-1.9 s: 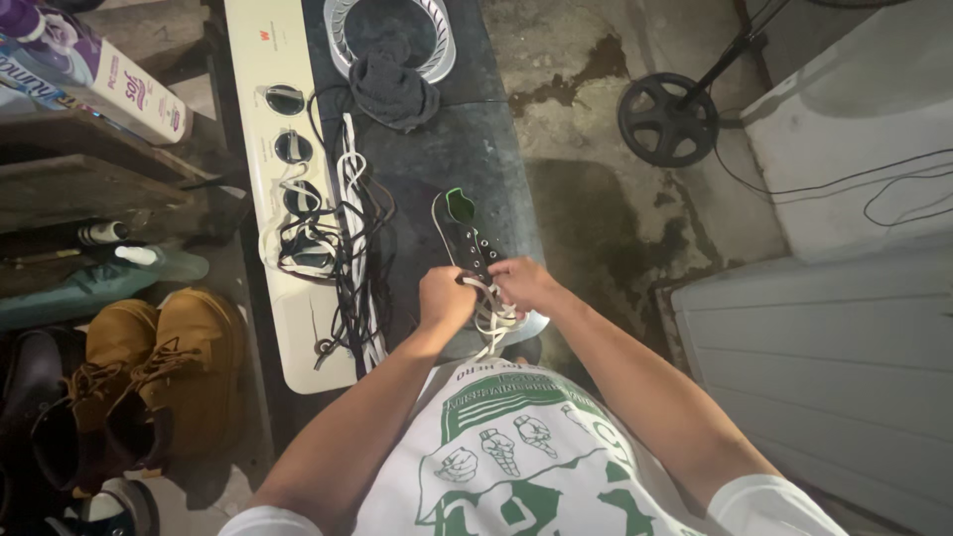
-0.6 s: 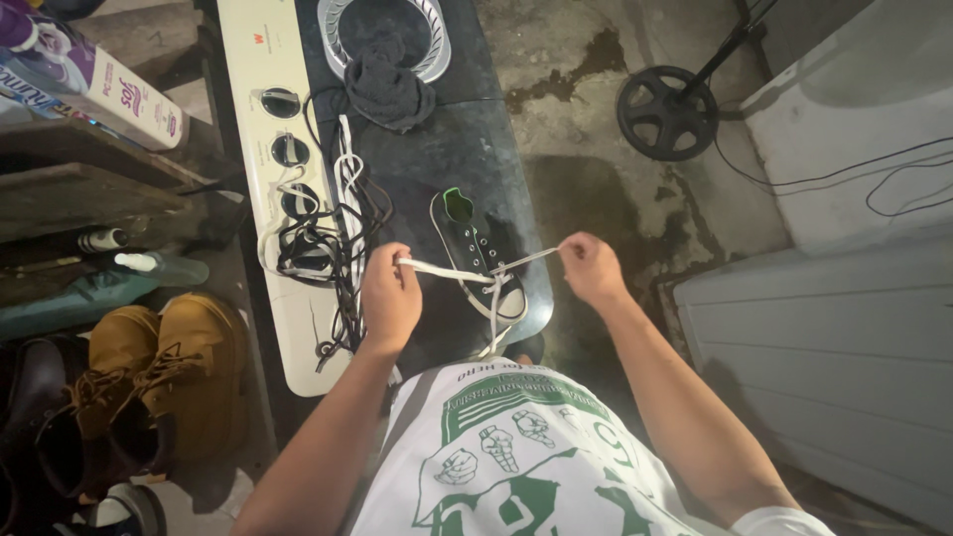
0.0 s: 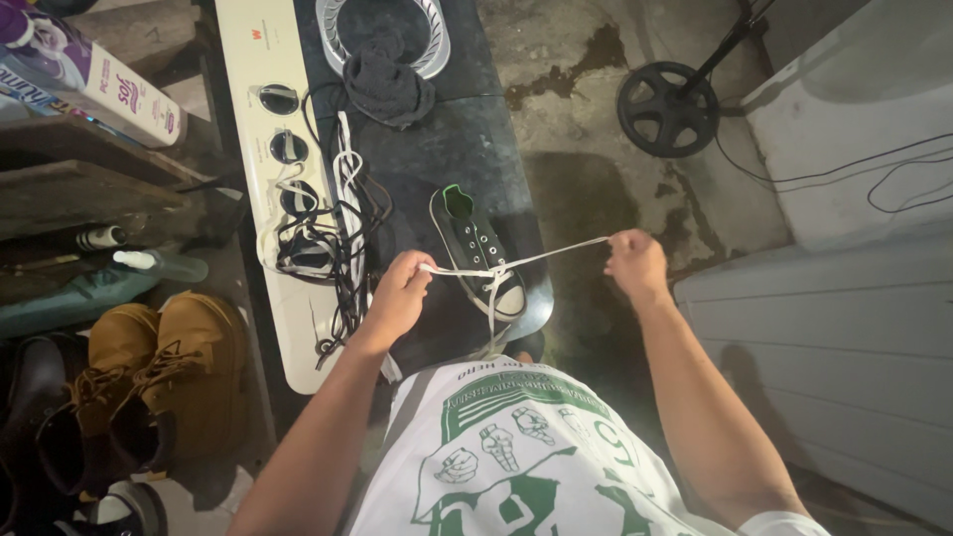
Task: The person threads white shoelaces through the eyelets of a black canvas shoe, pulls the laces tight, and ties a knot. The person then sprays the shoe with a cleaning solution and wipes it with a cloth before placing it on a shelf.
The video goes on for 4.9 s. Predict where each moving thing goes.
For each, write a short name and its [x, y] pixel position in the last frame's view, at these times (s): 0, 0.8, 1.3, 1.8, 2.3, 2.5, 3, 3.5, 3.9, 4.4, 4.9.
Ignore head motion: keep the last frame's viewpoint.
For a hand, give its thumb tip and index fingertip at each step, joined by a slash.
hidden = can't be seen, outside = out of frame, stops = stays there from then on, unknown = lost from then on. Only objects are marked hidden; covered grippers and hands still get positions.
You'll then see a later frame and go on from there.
left hand: [428, 273]/[433, 270] [438, 268]/[432, 259] [444, 268]/[443, 267] [443, 257]/[442, 242] [447, 262]/[454, 248] [451, 261]/[456, 248] [466, 280]/[468, 265] [468, 279]/[468, 265] [467, 276]/[461, 277] [465, 273]/[456, 279] [463, 286]/[462, 281]
right hand: [619, 237]/[611, 244] [606, 258]/[611, 247] [504, 286]/[512, 280] [516, 273]/[521, 268] [530, 272]/[534, 262] [532, 268]/[535, 265] [510, 285]/[500, 265] [517, 275]/[513, 268] [519, 266]/[520, 281] [526, 262]/[522, 271] [524, 260]/[529, 278]

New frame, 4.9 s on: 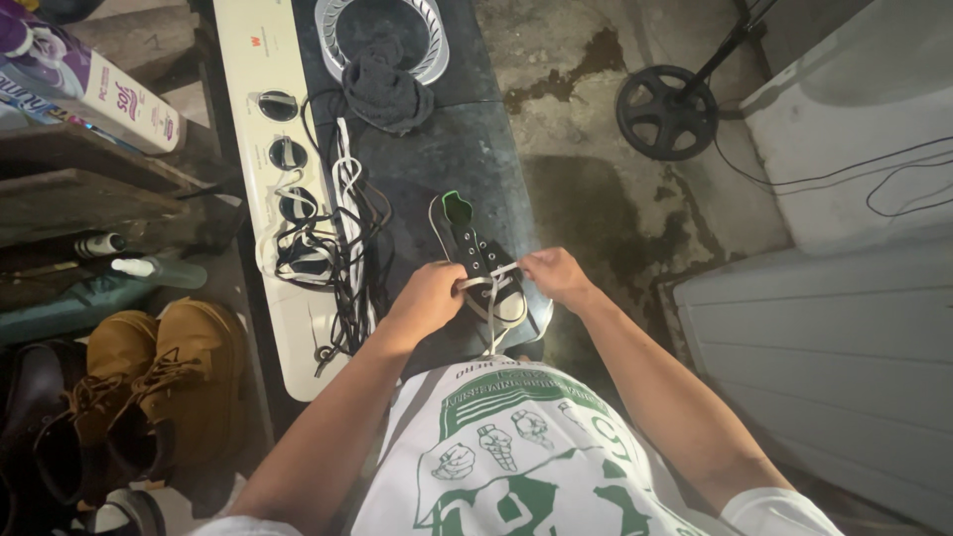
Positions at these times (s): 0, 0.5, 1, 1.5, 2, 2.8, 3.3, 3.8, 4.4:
black canvas shoe: [475, 259] [475, 259] [479, 258] [479, 259] [479, 260] [475, 261] [480, 257] [501, 257] [499, 249]
white shoelace: [494, 278] [496, 277] [505, 273] [512, 269] [523, 263] [512, 242] [451, 281] [491, 284] [519, 303]
left hand: [463, 289]/[462, 285] [469, 284]/[470, 280] [477, 283]/[476, 281] [480, 283]/[480, 273] [475, 295]/[479, 275] [504, 257]/[507, 266] [380, 252]/[399, 273] [426, 307]/[410, 325] [523, 264]/[532, 298]
right hand: [524, 262]/[529, 280] [532, 258]/[533, 273] [545, 251]/[550, 271] [558, 241]/[562, 258] [578, 226]/[584, 246] [570, 189]/[565, 216] [493, 302]/[512, 303] [560, 273]/[551, 293] [538, 290]/[510, 301]

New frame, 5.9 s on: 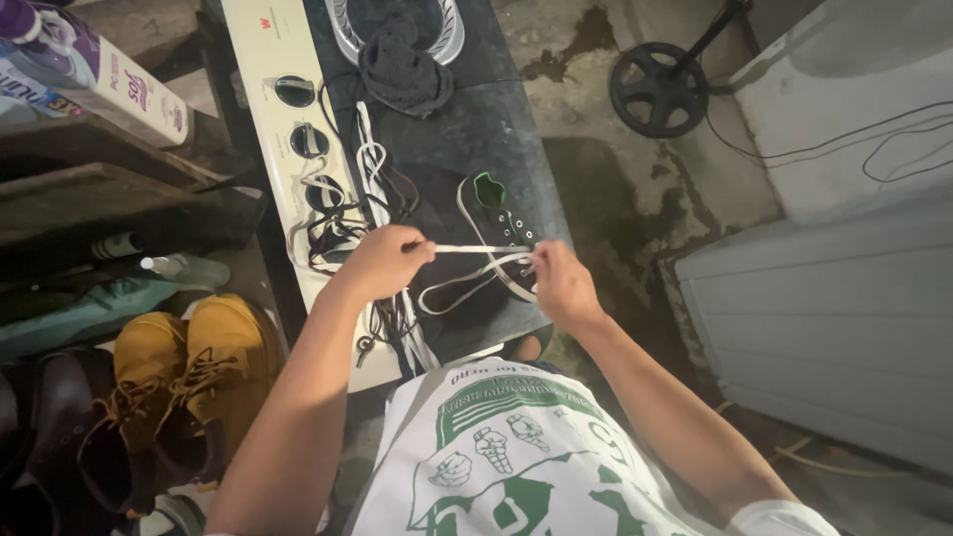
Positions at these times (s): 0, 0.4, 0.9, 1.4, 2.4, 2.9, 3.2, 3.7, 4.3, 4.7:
black canvas shoe: [505, 237] [508, 244] [508, 244] [508, 244] [508, 244] [508, 259] [499, 256] stops
white shoelace: [482, 261] [492, 262] [514, 257] [548, 234] [546, 241] [579, 229] [596, 229] [560, 311] [528, 282] [525, 284]
left hand: [431, 251]/[424, 259] [416, 274]/[408, 281] [404, 292]/[398, 289] [567, 229]/[560, 216] [583, 136]/[564, 125] [508, 227]/[486, 203] [501, 225]/[488, 215] [506, 244]/[501, 235] stops
right hand: [538, 259]/[541, 255] [549, 230]/[545, 222] [575, 205]/[580, 186] [579, 198]/[576, 190] [602, 184]/[581, 193] [704, 130]/[680, 142] [757, 114]/[730, 125] [598, 225]/[585, 225] [542, 246]/[551, 258] [538, 240]/[551, 250]

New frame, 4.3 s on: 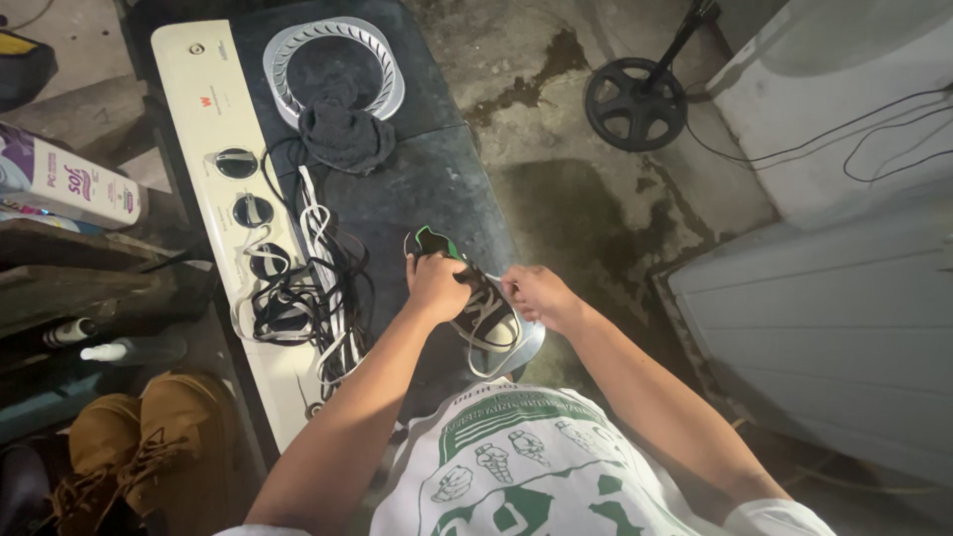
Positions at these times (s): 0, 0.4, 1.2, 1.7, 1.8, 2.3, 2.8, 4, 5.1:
white shoelace: [496, 319] [495, 319] [495, 318] [489, 321] [487, 321] [481, 281] [454, 294] [478, 296] [456, 303]
left hand: [471, 284]/[466, 274] [471, 283]/[467, 277] [471, 284]/[465, 276] [472, 286]/[468, 276] [469, 285]/[466, 278] [434, 283]/[434, 283] [365, 307]/[364, 304] [450, 288]/[442, 287] [423, 302]/[417, 308]
right hand: [506, 280]/[516, 292] [503, 273]/[517, 283] [498, 270]/[514, 278] [489, 270]/[499, 278] [493, 263]/[500, 274] [539, 229]/[533, 239] [527, 231]/[518, 237] [512, 249]/[500, 259] [499, 270]/[491, 280]

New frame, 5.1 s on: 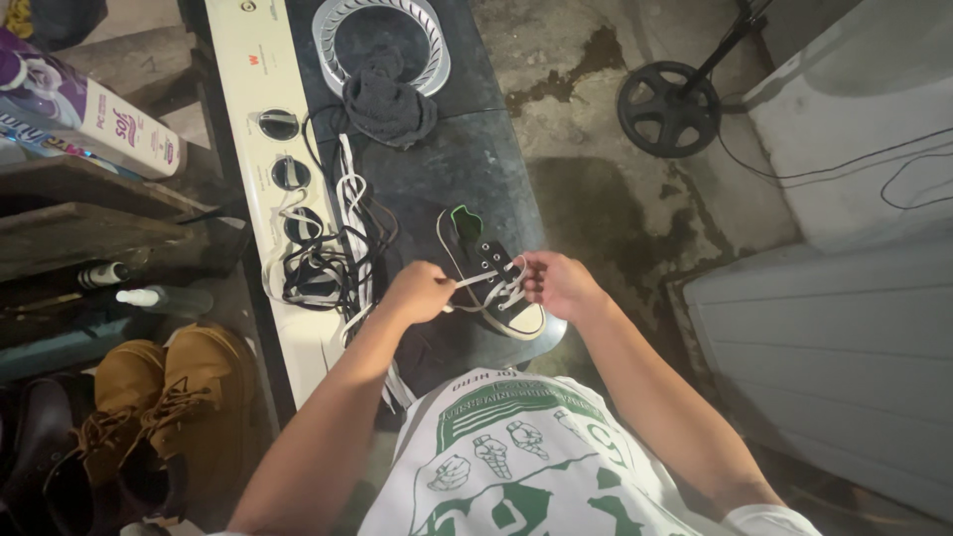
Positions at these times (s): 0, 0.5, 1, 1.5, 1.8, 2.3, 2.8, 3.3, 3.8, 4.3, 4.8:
white shoelace: [484, 286] [473, 287] [467, 290] [497, 289] [504, 292] [501, 289] [484, 280] [486, 288] [522, 274] [489, 292] [435, 271]
left hand: [452, 281]/[445, 287] [418, 282]/[408, 288] [411, 289]/[403, 293] [478, 281]/[480, 270] [487, 277]/[491, 269] [490, 272]/[487, 270] [468, 273]/[461, 273] [471, 293]/[466, 303] [484, 288]/[471, 283] [434, 278]/[420, 281] [418, 277]/[401, 265]
right hand: [530, 257]/[522, 266] [518, 265]/[520, 276] [502, 267]/[514, 258] [526, 256]/[520, 255] [515, 280]/[515, 268] [508, 280]/[508, 258] [502, 267]/[510, 252] [503, 287]/[495, 249] [587, 250]/[576, 260] [604, 273]/[614, 243] [467, 276]/[466, 288]

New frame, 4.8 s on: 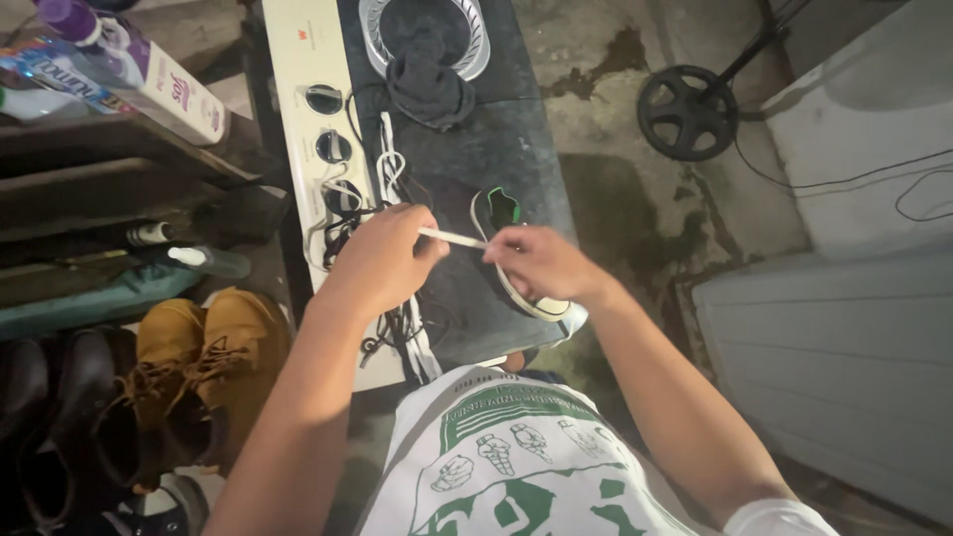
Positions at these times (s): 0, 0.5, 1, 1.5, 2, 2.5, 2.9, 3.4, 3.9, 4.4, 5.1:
white shoelace: [465, 241] [522, 255] [495, 272] [505, 282] [516, 284] [518, 284] [525, 270] [531, 258] [538, 254] [546, 250] [530, 266]
left hand: [445, 248]/[428, 236] [463, 251]/[466, 238] [473, 259]/[479, 250] [491, 259]/[496, 252] [495, 259]/[495, 250] [496, 264]/[508, 240] [495, 256]/[501, 244] [485, 251]/[505, 230] [493, 247]/[507, 230] [506, 262]/[498, 259] [510, 266]/[502, 263]
right hand: [490, 252]/[487, 264] [571, 250]/[562, 259] [526, 275]/[523, 263] [520, 272]/[517, 259] [519, 261]/[509, 255] [520, 261]/[514, 262] [538, 250]/[535, 250] [596, 247]/[592, 248] [634, 238]/[624, 246] [683, 230]/[676, 231] [542, 265]/[546, 247]

